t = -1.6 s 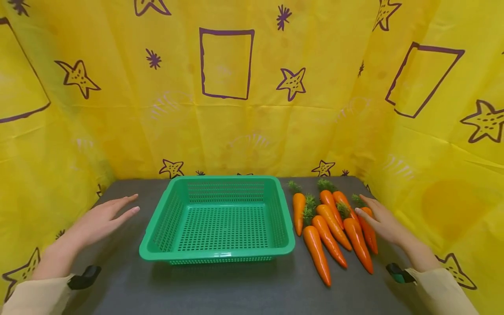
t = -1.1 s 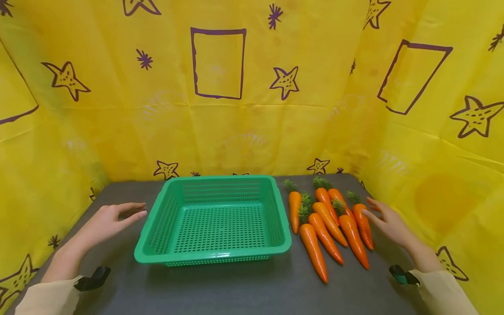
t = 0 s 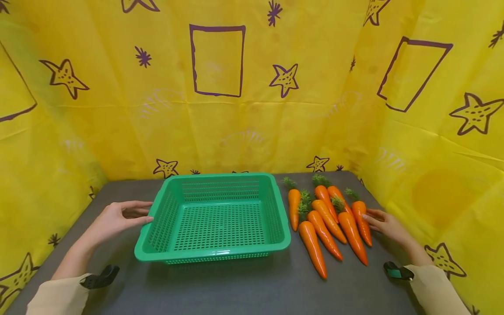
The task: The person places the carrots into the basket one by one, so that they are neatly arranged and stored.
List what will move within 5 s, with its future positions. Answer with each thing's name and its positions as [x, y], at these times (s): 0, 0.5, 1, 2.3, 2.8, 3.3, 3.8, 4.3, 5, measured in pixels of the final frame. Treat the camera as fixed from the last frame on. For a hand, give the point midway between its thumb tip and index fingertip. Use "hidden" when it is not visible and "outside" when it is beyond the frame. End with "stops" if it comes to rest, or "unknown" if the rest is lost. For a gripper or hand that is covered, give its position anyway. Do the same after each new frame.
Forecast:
orange toy carrot: [362, 221] [364, 222] [363, 221] [359, 212] [347, 203] [329, 194] [312, 189] [292, 187] [259, 188]
right hand: [365, 215] [363, 216] [361, 218] [356, 208] [343, 197] [326, 189] [310, 183] [291, 179] [258, 181]

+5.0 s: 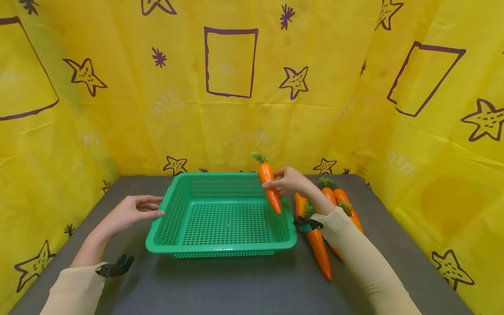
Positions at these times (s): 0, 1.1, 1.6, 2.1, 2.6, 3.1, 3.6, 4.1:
orange toy carrot: [269, 186] [220, 201] [208, 208] [199, 212] [190, 219] [185, 223] stops
right hand: [266, 181] [213, 202] [201, 209] [193, 211] [182, 219] [181, 225] [184, 224] [198, 207]

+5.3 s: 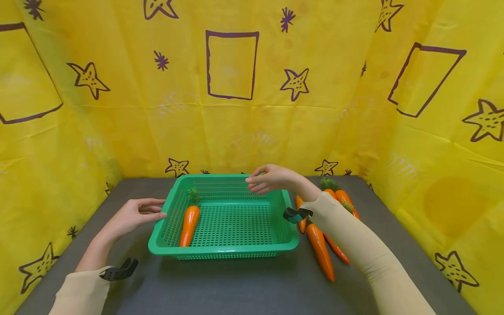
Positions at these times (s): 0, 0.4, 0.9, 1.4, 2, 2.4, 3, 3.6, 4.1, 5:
orange toy carrot: [360, 243] [360, 243] [360, 243] [360, 243] [360, 243] [360, 243] [360, 243] [363, 241] [362, 238] [345, 210]
right hand: [245, 182] [273, 178] [302, 185] [331, 196] [356, 214] [367, 226] [364, 235] [360, 236] [362, 232] [343, 203]

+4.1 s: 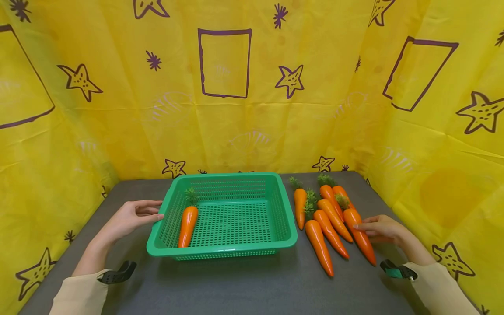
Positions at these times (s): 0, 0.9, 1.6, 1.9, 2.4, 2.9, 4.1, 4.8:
orange toy carrot: [359, 234] [341, 206] [317, 194] [306, 190] [287, 185] [267, 185] [231, 203] [216, 213]
right hand: [360, 227] [340, 199] [313, 188] [303, 183] [284, 178] [263, 180] [226, 199] [211, 210]

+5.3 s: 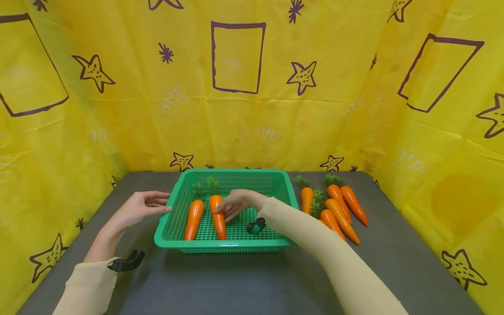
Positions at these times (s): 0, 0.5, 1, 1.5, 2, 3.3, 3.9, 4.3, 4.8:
orange toy carrot: [218, 216] [211, 219] stops
right hand: [212, 214] [205, 217] [205, 217] [211, 212] [227, 201] [302, 169] [334, 169] [343, 176] [354, 189]

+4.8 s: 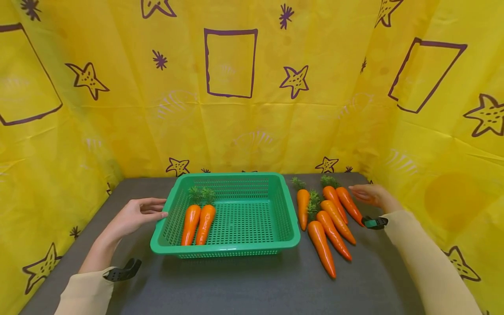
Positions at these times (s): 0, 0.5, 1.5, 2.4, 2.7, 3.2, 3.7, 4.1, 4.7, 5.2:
orange toy carrot: [349, 204] [349, 204] [349, 203] [348, 196] [344, 194] [330, 190] [316, 186] [300, 188] [282, 190] [266, 194]
right hand: [348, 189] [348, 200] [348, 200] [345, 189] [340, 186] [329, 183] [314, 179] [298, 179] [277, 182] [260, 188]

